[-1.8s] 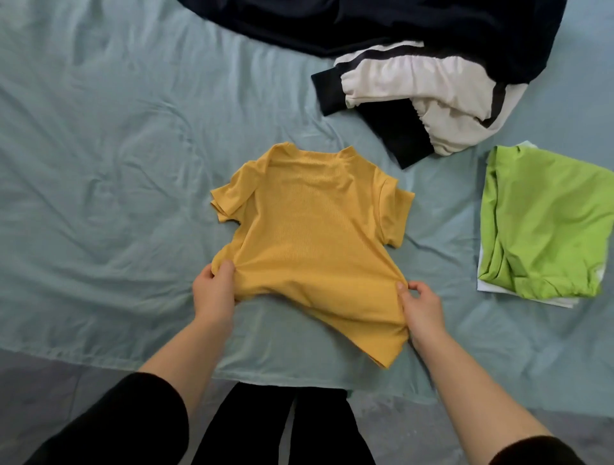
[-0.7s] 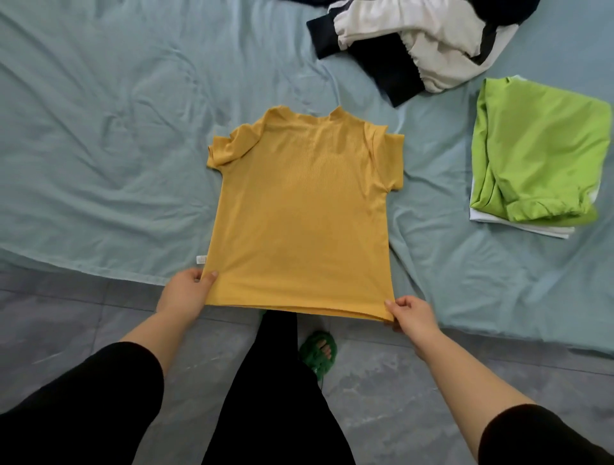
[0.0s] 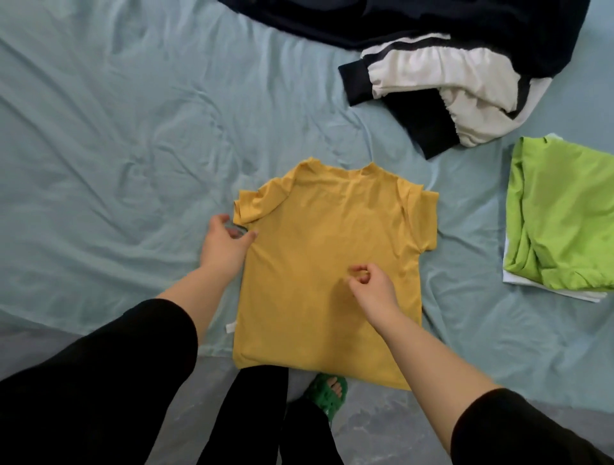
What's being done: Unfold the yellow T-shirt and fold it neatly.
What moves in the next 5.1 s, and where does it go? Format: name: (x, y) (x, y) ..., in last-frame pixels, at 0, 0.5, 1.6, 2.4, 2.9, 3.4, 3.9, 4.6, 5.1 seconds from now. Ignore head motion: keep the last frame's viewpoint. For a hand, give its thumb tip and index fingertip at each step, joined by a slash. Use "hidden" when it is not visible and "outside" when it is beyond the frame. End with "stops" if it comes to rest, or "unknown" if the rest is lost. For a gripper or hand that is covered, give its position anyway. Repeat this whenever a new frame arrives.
yellow T-shirt: (331, 268) (324, 262) (318, 252) (326, 258) (332, 257) (336, 253) (332, 256) (324, 249) (325, 252)
left hand: (257, 228)/(228, 217) (246, 174)/(242, 187) (234, 198)/(215, 201) (296, 228)/(262, 191) (404, 252)/(364, 201) (409, 257)/(367, 203) (361, 273)/(360, 217) (348, 375)/(331, 350) (334, 359)/(331, 360)
right hand: (347, 275)/(349, 272) (304, 159)/(307, 156) (265, 229)/(268, 195) (377, 236)/(372, 233) (424, 192)/(423, 206) (436, 198)/(449, 188) (374, 281)/(375, 247) (358, 376)/(364, 362) (359, 360)/(362, 360)

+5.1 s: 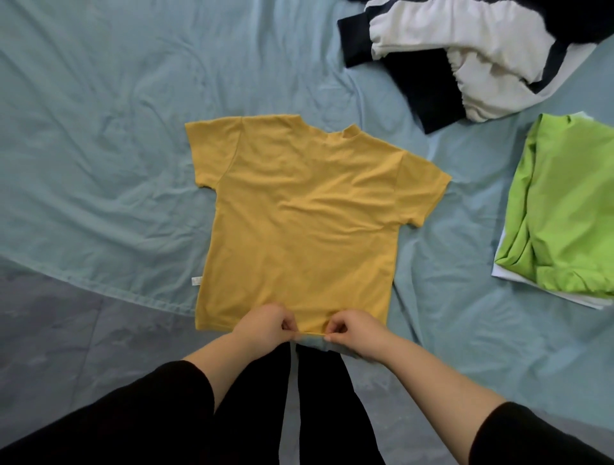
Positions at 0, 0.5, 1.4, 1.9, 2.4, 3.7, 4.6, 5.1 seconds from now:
yellow T-shirt: (302, 225) (307, 217) (313, 183) (313, 179) (313, 179) (324, 158) (316, 177) (308, 173)
left hand: (297, 333)/(295, 334) (304, 287)/(296, 290) (267, 127)/(264, 117) (294, 190)/(284, 140) (314, 245)/(316, 184) (396, 166)/(394, 176) (348, 178)/(346, 165) (210, 161)/(186, 159)
right hand: (322, 337)/(326, 337) (331, 288)/(333, 292) (365, 140)/(377, 136) (341, 166)/(363, 140) (389, 233)/(404, 209) (405, 223)/(403, 215) (362, 208)/(359, 207) (235, 150)/(227, 150)

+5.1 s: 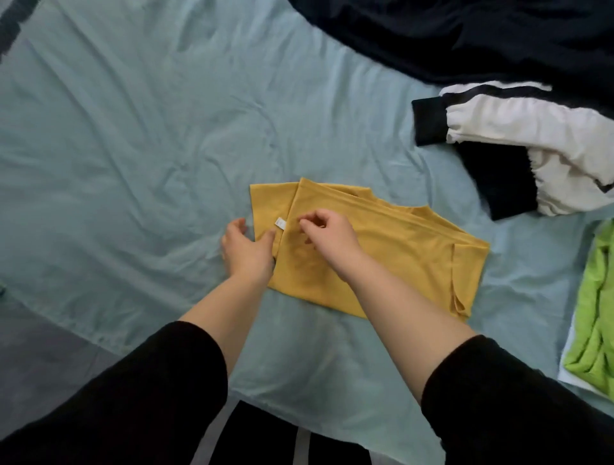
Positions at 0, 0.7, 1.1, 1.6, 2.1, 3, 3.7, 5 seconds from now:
yellow T-shirt: (374, 251) (364, 239) (362, 237) (370, 242) (369, 243) (415, 264) (449, 274) outside
left hand: (272, 228)/(243, 220) (275, 192)/(296, 208) (269, 195)/(288, 197) (298, 244)/(280, 217) (269, 248)/(277, 242) (411, 294)/(410, 286) (478, 311)/(459, 300) outside
right hand: (303, 222)/(296, 222) (308, 187)/(293, 207) (309, 195)/(296, 225) (318, 193)/(310, 201) (293, 207)/(298, 220) (432, 251)/(430, 244) (477, 263)/(488, 259) outside

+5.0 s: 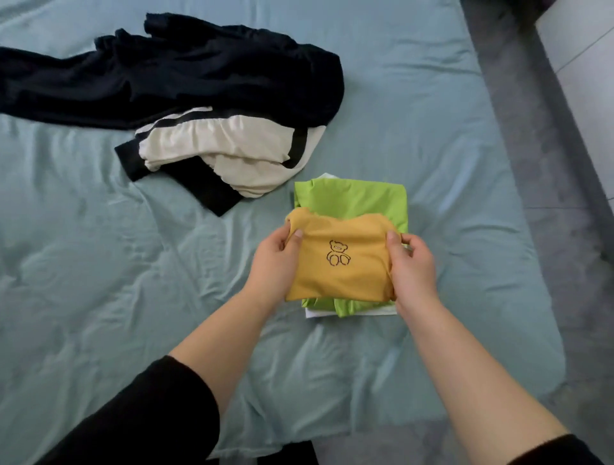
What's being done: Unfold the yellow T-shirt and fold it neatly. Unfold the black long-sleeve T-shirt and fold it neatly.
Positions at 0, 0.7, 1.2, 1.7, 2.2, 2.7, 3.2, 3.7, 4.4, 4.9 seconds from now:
yellow T-shirt: (341, 257) (367, 250) (360, 253) stops
black long-sleeve T-shirt: (211, 75) (211, 75) (211, 75) (211, 75) (211, 75) (211, 75) (212, 80) (145, 124) outside hidden
white garment with black trim: (223, 153) (223, 153) (223, 153) (226, 151) (224, 154) (221, 163) (218, 172) (239, 123) stops
left hand: (299, 229)/(307, 225) (368, 266)/(353, 227) (284, 266)/(254, 226) (233, 268)/(205, 225) (208, 144)/(155, 143) unknown
right hand: (389, 230)/(388, 237) (372, 259)/(373, 235) (334, 244)/(329, 238) (241, 178)/(237, 173) (233, 199)/(233, 197) (239, 102)/(244, 70) (236, 136)/(236, 139) (153, 215)/(155, 223) (57, 349)/(60, 342) outside

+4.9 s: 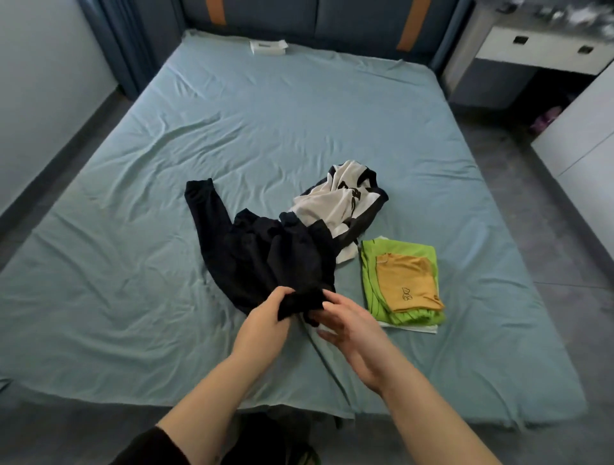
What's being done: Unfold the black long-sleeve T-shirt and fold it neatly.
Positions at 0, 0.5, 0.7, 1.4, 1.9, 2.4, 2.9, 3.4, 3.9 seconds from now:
black long-sleeve T-shirt: (273, 259) (277, 312) (295, 332) (292, 322) (297, 345) (313, 325) (279, 334) (233, 351) (186, 285)
left hand: (286, 315)/(300, 297) (254, 298)/(265, 289) (237, 305)/(239, 290) (208, 299)/(226, 303) (292, 355)/(295, 325) (184, 321)/(203, 316) (145, 291)/(171, 296) (83, 280)/(68, 295) (37, 179)/(18, 201)
right hand: (323, 306)/(314, 294) (312, 330)/(310, 331) (343, 322)/(335, 321) (361, 290)/(359, 288) (318, 314)/(305, 314) (390, 285)/(401, 287) (387, 282)/(390, 294) (328, 235)/(327, 245) (240, 182)/(237, 180)

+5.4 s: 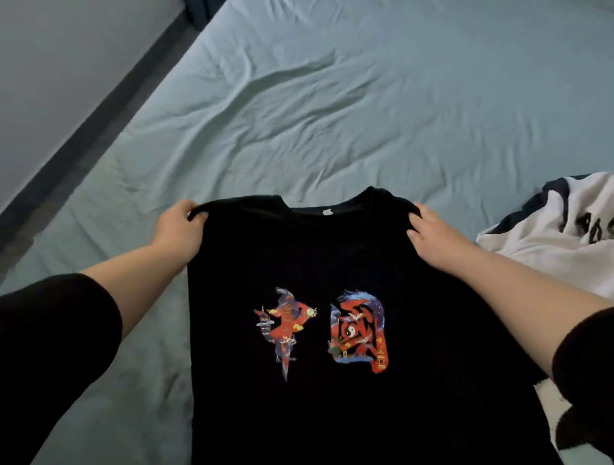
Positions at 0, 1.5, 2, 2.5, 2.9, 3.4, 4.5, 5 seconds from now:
black long-sleeve T-shirt: (331, 364) (354, 438) (369, 431) outside outside (95, 431) (378, 331) (378, 331)
left hand: (202, 213)/(205, 214) outside outside outside outside outside outside outside
right hand: (409, 230)/(406, 214) outside outside outside/(229, 449) outside outside (13, 443)/(39, 382) outside

